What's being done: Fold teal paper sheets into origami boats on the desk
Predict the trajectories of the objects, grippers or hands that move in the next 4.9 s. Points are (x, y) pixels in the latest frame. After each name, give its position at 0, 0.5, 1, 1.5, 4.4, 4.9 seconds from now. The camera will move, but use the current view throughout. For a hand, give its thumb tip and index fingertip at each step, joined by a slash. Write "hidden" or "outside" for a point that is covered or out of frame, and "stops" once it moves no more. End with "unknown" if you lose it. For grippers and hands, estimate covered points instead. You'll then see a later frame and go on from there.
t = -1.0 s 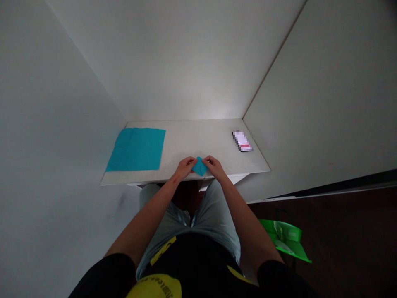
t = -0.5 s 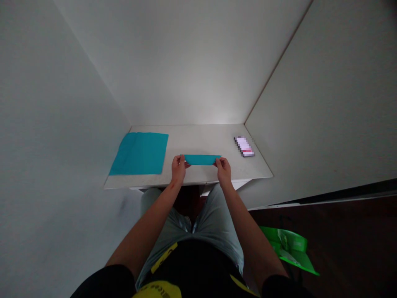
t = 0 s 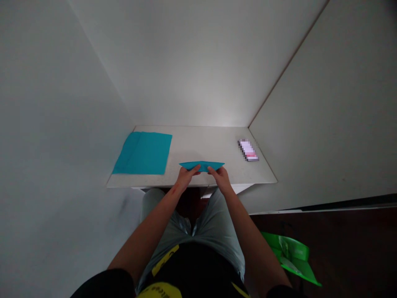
teal paper boat: (202, 166) (203, 163) (213, 146) (215, 141) stops
teal origami paper: (148, 153) (148, 153) (151, 153) (153, 153) (192, 168) (192, 168)
left hand: (201, 165)/(199, 163) (170, 155)/(178, 163) (147, 163)/(136, 158) (146, 162)/(132, 157) unknown
right hand: (208, 167)/(210, 168) (213, 162)/(208, 175) (220, 143)/(222, 157) (216, 152)/(225, 148) (205, 176)/(207, 169) (205, 177)/(207, 169)

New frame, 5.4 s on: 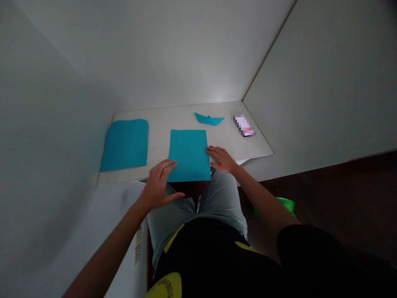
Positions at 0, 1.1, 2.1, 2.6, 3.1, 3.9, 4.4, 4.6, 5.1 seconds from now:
teal origami paper: (189, 155) (187, 148) (191, 149) (189, 149) (190, 149) (196, 155) (195, 156) (196, 153) (197, 161)
left hand: (180, 191)/(175, 166) (174, 155)/(168, 147) (185, 156)/(180, 147) (185, 156)/(181, 147) (187, 158)/(186, 151) (189, 169)/(191, 161) (192, 159)/(191, 156) (193, 162)/(192, 155) (188, 156)/(194, 157)
right hand: (208, 162)/(204, 151) (207, 151)/(209, 141) (199, 164)/(199, 162) (199, 164)/(196, 155) (200, 154)/(200, 154) (203, 158)/(201, 149) (201, 163)/(198, 154) (197, 168)/(198, 156) (200, 161)/(197, 153)

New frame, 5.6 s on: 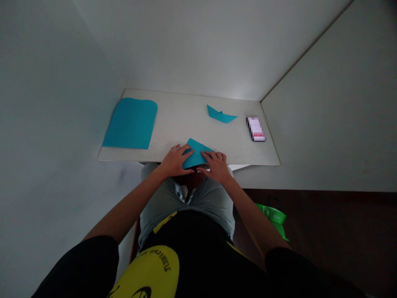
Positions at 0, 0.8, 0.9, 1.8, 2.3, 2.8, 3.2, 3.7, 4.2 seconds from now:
teal origami paper: (196, 154) (196, 151) (197, 151) (196, 153) (197, 157) (197, 161) (197, 158) (197, 156) (199, 164)
left hand: (192, 170)/(194, 152) (186, 154)/(192, 149) (189, 161)/(194, 153) (182, 147)/(184, 144) (181, 164)/(186, 156) (182, 161)/(181, 161) (183, 158)/(183, 146) (186, 152)/(186, 150) (180, 163)/(185, 155)
right hand: (197, 168)/(201, 152) (204, 149)/(203, 142) (204, 151)/(201, 145) (210, 147)/(207, 145) (210, 163)/(208, 156) (212, 159)/(210, 158) (211, 156)/(209, 147) (211, 155)/(210, 147) (216, 159)/(209, 153)

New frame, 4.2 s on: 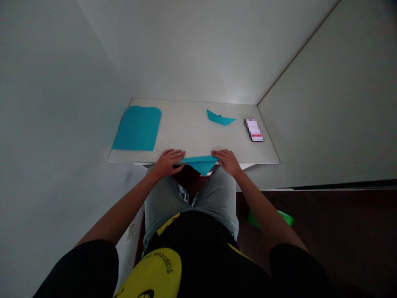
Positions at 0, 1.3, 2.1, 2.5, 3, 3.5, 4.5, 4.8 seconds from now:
teal origami paper: (201, 164) (203, 144) (197, 144) (196, 147) (198, 152) (196, 154) (197, 148) (197, 151)
left hand: (182, 164)/(187, 156) (191, 149)/(188, 148) (193, 152)/(189, 139) (193, 151)/(188, 139) (190, 153)/(189, 152) (196, 153)/(196, 151) (191, 150)/(191, 147) (189, 147)/(191, 148)
right hand: (217, 159)/(210, 154) (214, 150)/(215, 145) (204, 154)/(201, 146) (201, 156)/(200, 148) (205, 154)/(202, 151) (205, 151)/(203, 150) (205, 151)/(203, 149) (207, 148)/(205, 149)

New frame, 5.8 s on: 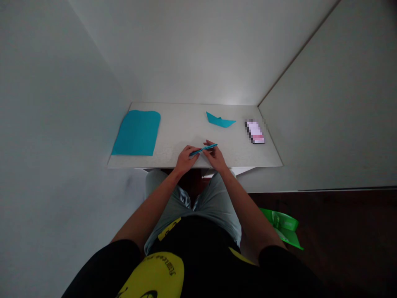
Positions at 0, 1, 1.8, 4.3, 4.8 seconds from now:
teal origami paper: (203, 149) (197, 153) (192, 199) hidden (177, 181)
left hand: (198, 154)/(201, 150) (190, 152)/(196, 150) (193, 148)/(193, 149) (180, 159)/(180, 139) (179, 155)/(181, 140)
right hand: (203, 151)/(205, 141) (201, 155)/(200, 152) (211, 169)/(209, 172) unknown

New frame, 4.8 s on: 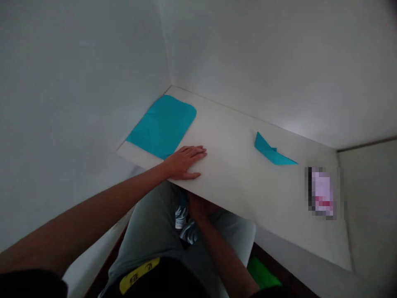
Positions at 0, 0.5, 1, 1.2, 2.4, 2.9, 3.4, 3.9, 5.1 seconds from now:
teal origami paper: (184, 201) (241, 197) (241, 178) (244, 178) (232, 191) (236, 194) (234, 195) (237, 192) (231, 194)
left hand: (200, 175)/(209, 156) (213, 163)/(215, 153) (230, 184)/(230, 165) (226, 175)/(227, 169) (224, 177)/(227, 176) (246, 172)/(236, 170) (228, 174)/(219, 169) (219, 186)/(221, 183) (217, 178)/(224, 170)
right hand: (183, 202)/(182, 197) (241, 201)/(251, 187) (241, 179)/(244, 173) (240, 179)/(242, 174) (237, 177)/(234, 178) (245, 177)/(242, 176) (263, 177)/(257, 175) (259, 179)/(251, 176) (233, 188)/(234, 181)

